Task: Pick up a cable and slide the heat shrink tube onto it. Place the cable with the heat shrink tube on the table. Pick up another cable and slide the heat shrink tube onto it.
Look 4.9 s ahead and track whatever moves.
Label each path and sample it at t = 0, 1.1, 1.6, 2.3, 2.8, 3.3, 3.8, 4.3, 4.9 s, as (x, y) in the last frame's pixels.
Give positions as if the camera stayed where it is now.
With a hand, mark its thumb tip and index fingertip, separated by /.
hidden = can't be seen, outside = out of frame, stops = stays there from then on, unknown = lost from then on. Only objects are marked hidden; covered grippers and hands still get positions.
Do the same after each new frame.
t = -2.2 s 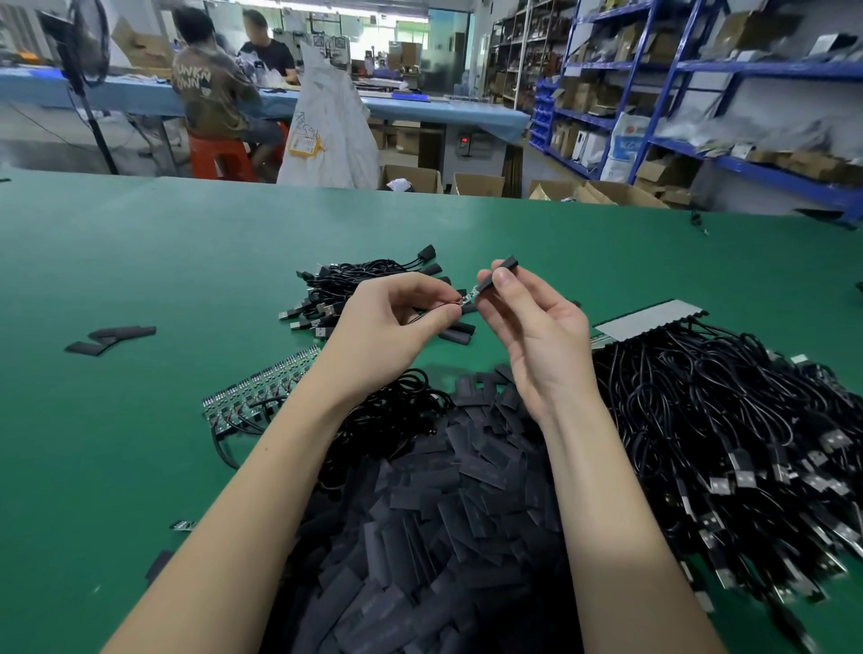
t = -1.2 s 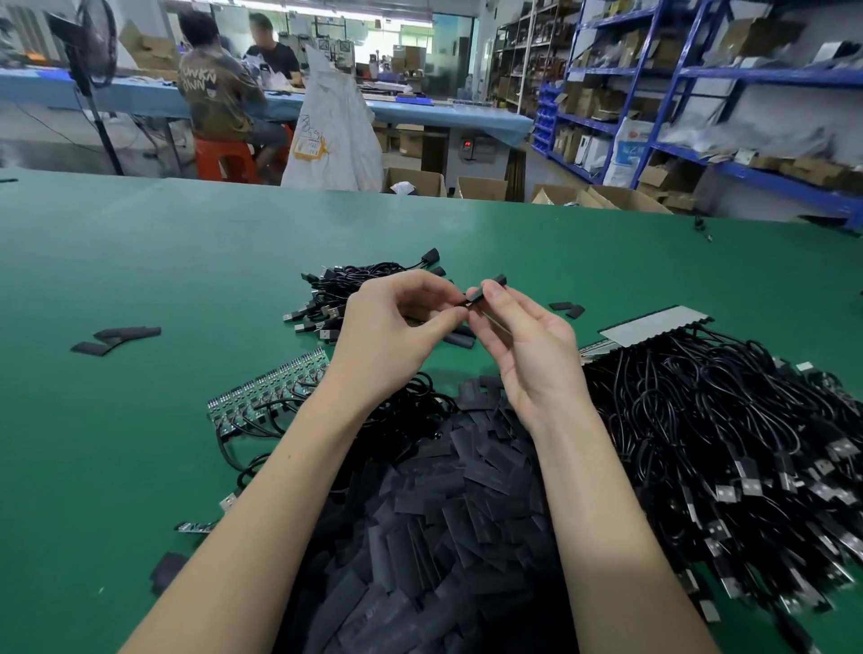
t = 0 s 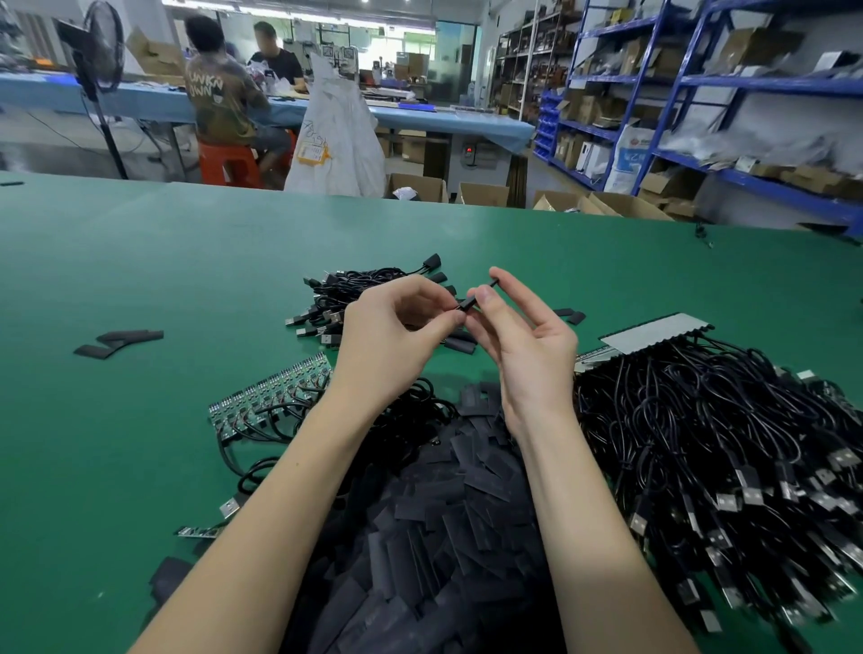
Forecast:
black USB cable with small circuit board: (456, 312) (408, 248) (402, 277) hidden hidden hidden hidden hidden hidden
black heat shrink tube: (479, 294) (449, 263) (436, 279) hidden hidden hidden hidden hidden hidden
green circuit board panel with attached cables: (272, 395) (272, 395) (279, 391) (288, 385) (311, 367) (317, 368) (321, 379) (345, 375) (332, 362)
black USB cable with small circuit board: hidden hidden hidden hidden hidden (378, 391) (381, 388) (410, 373) (411, 379)
left hand: (461, 315)/(455, 311) (391, 239)/(406, 245) (400, 272)/(399, 270) (327, 286)/(332, 295) (342, 274)/(333, 328) (387, 270)/(356, 340) (374, 283)/(368, 350) (408, 317)/(372, 370) (392, 266)/(380, 340)
right hand: (477, 292)/(487, 272) (505, 318)/(500, 317) (493, 326)/(485, 325) (334, 350)/(335, 352) (335, 343)/(344, 340) (373, 352)/(376, 351) (420, 286)/(419, 281) (482, 275)/(492, 273) (420, 304)/(426, 304)

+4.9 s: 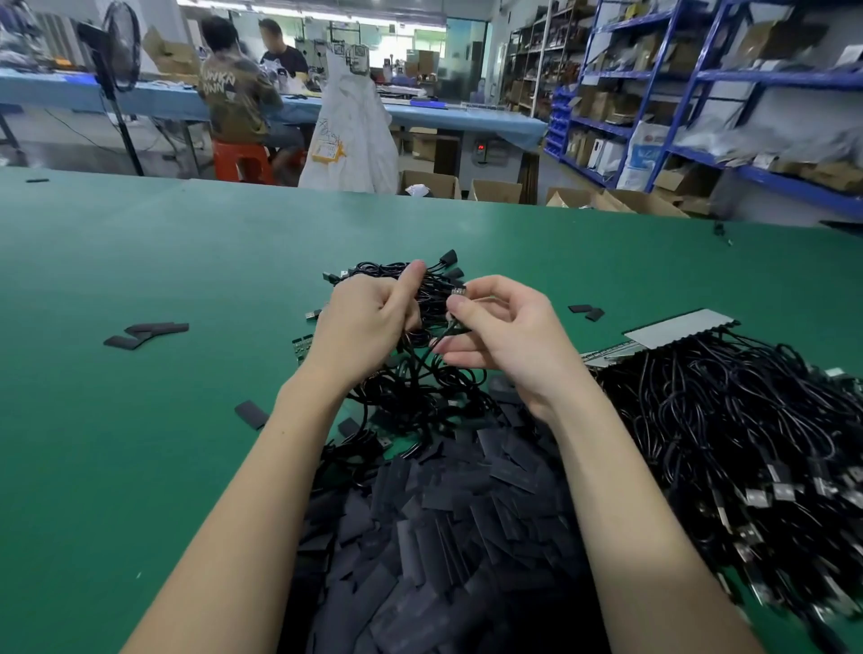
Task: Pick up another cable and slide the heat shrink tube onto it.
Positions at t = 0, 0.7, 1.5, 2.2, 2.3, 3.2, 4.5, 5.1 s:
green circuit board panel with attached cables: (364, 352) (364, 372) (364, 382) (359, 381) (359, 382) (365, 382) (359, 388) (318, 382)
black USB cable with small circuit board: (438, 371) (449, 364) (438, 366) (457, 342) (463, 336) (467, 350) (439, 343) (422, 389)
left hand: (418, 258)/(406, 332) (455, 303)/(389, 356) (443, 336)/(431, 370) (435, 319)/(431, 349) (438, 321)/(432, 349) (459, 333)/(447, 349) (459, 322)/(462, 329) (484, 325)/(480, 316)
right hand: (447, 296)/(453, 296) (542, 270)/(542, 275) (456, 280)/(461, 279) (486, 317)/(472, 321) (503, 306)/(486, 313) (467, 314)/(458, 327) (503, 294)/(494, 300) (488, 304)/(487, 312)

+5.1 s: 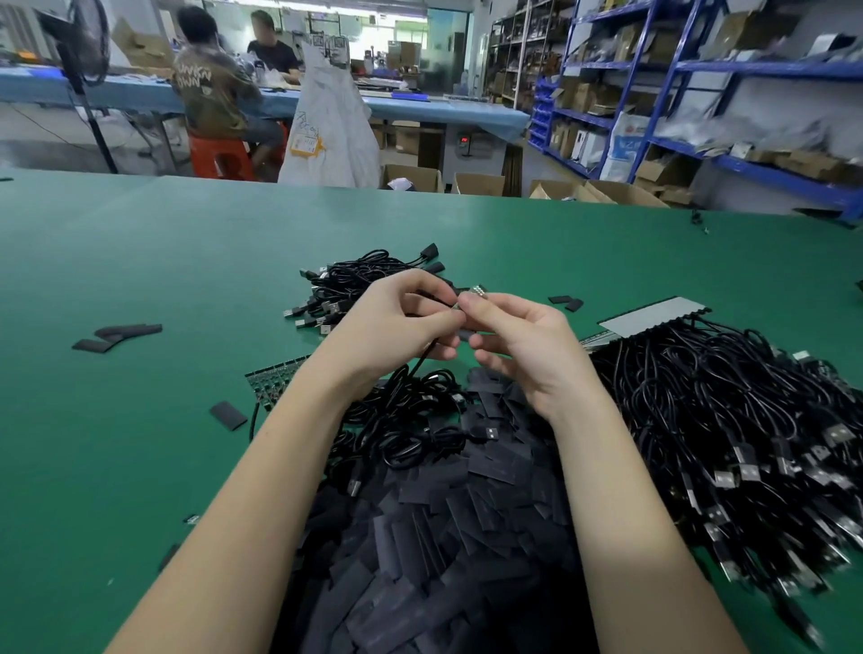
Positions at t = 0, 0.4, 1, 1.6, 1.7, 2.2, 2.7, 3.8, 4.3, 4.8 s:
black USB cable with small circuit board: (398, 384) (382, 398) (366, 408) (392, 400) (392, 400) (389, 400) (390, 401) (389, 400) (399, 393) (405, 391)
black heat shrink tube: hidden hidden (500, 378) (477, 299) (478, 297) (493, 294) (515, 284) (499, 292) stops
left hand: (458, 319)/(454, 310) (441, 309)/(441, 304) (421, 333)/(426, 334) (460, 321)/(461, 314) (462, 320)/(463, 310) (468, 330)/(460, 316) (467, 330)/(462, 319) (465, 330)/(462, 323) (461, 325)/(457, 318) (465, 319)/(465, 311)
right hand: (461, 298)/(461, 305) (469, 396)/(493, 392) (500, 375)/(498, 381) (470, 312)/(480, 302) (468, 310)/(475, 293) (486, 303)/(482, 288) (514, 290)/(514, 279) (492, 298)/(495, 287) (488, 296)/(493, 291) (488, 293)/(490, 289)

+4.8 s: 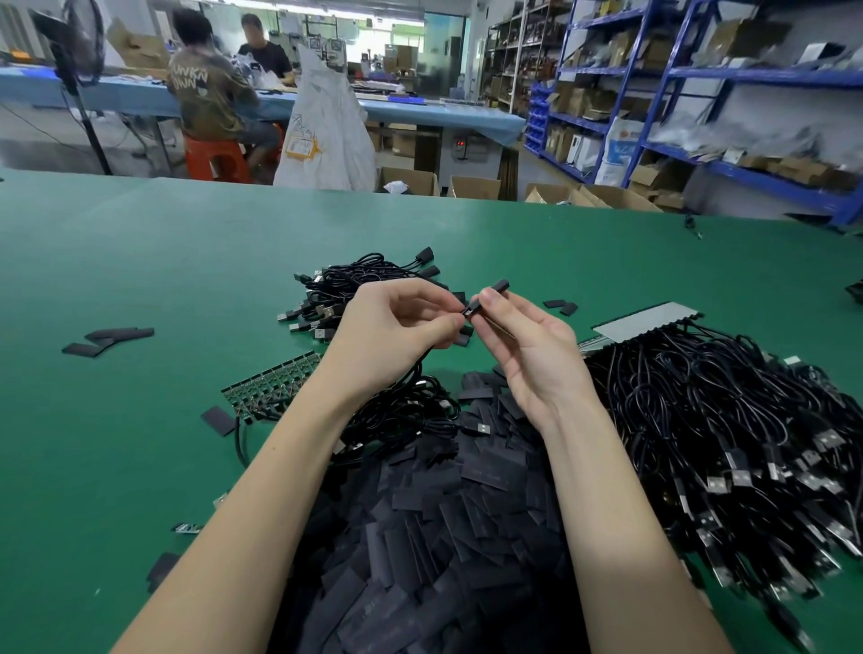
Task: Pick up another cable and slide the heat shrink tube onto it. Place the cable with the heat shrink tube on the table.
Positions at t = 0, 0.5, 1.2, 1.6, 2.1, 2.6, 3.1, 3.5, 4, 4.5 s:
green circuit board panel with attached cables: (274, 386) (274, 386) (274, 386) (274, 386) (274, 386) (274, 386) (274, 386) (274, 386) (305, 337) (332, 295)
black USB cable with small circuit board: (399, 396) (405, 389) (408, 384) (451, 351) (458, 339) (398, 251) hidden hidden hidden hidden
black heat shrink tube: (487, 297) (479, 297) (471, 292) (524, 275) (522, 271) (470, 264) hidden hidden hidden hidden
left hand: (459, 323)/(459, 315) (457, 326)/(452, 316) (452, 311)/(450, 319) (442, 356)/(434, 336) (470, 344)/(466, 322) (407, 251)/(402, 243) (426, 347)/(419, 346) (419, 356)/(423, 361) (367, 260)/(365, 297) (384, 289)/(368, 291)
right hand: (482, 298)/(484, 294) (475, 297)/(490, 279) (464, 292)/(474, 267) (520, 276)/(534, 255) (526, 270)/(531, 259) (485, 314)/(491, 300) (428, 369)/(424, 375) (433, 392)/(435, 383) (303, 369)/(321, 365) (382, 300)/(391, 293)

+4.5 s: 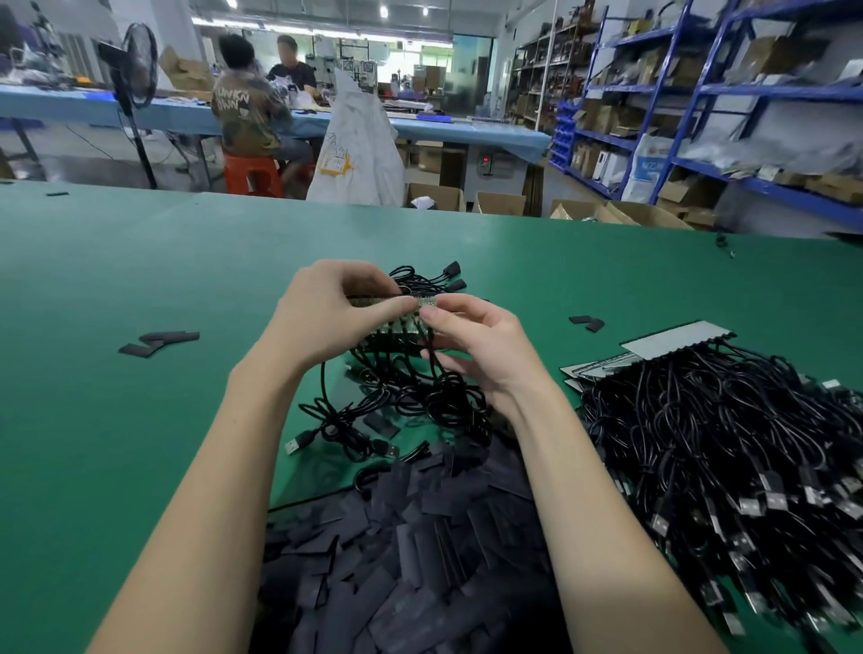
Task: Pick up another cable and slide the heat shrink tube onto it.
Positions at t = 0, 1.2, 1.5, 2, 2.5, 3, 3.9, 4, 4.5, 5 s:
green circuit board panel with attached cables: (378, 306) (337, 370) (350, 376) (351, 375) (348, 374) (312, 397) (291, 396) stops
black USB cable with small circuit board: (438, 378) (448, 341) (461, 335) (443, 328) (445, 323) (480, 343) (407, 371) (402, 379) (403, 386) (405, 389)
left hand: (418, 301)/(403, 302) (380, 330)/(386, 335) (442, 351)/(430, 349) (413, 322)/(429, 331) (429, 313)/(422, 329) (385, 364)/(384, 382) (447, 295)/(457, 288) (440, 298)/(452, 287) (457, 297)/(461, 284) (464, 304)/(471, 296)
right hand: (416, 312)/(424, 305) (473, 241)/(476, 232) (478, 219)/(488, 214) (454, 263)/(456, 263) (444, 260)/(454, 256) (507, 226)/(517, 226) (494, 314)/(497, 328) (500, 383)/(514, 388) (505, 381)/(515, 376) (509, 323)/(509, 303)

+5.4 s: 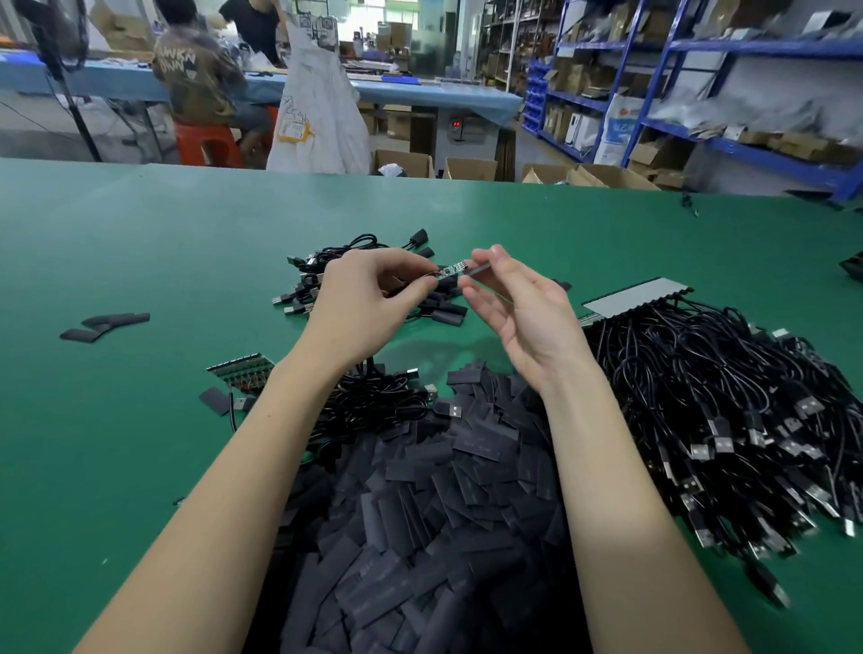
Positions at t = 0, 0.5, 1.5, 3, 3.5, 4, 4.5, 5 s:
black USB cable with small circuit board: (367, 361) (369, 366) (367, 364) (371, 358) (374, 361) (385, 349) (385, 219) (388, 257)
black heat shrink tube: (477, 270) (477, 262) (492, 253) (462, 262) (457, 266) (478, 261) (457, 203) (424, 250)
left hand: (432, 279)/(437, 273) (435, 283)/(440, 277) (437, 282)/(443, 274) (442, 288)/(437, 281) (439, 289)/(434, 285) (436, 292)/(439, 291) (408, 202)/(416, 206) (387, 255)/(398, 258)
right hand: (490, 254)/(472, 261) (464, 266)/(464, 250) (484, 261)/(486, 244) (455, 263)/(465, 238) (455, 261)/(461, 240) (481, 255)/(491, 233) (475, 298)/(465, 296) (476, 301)/(461, 303)

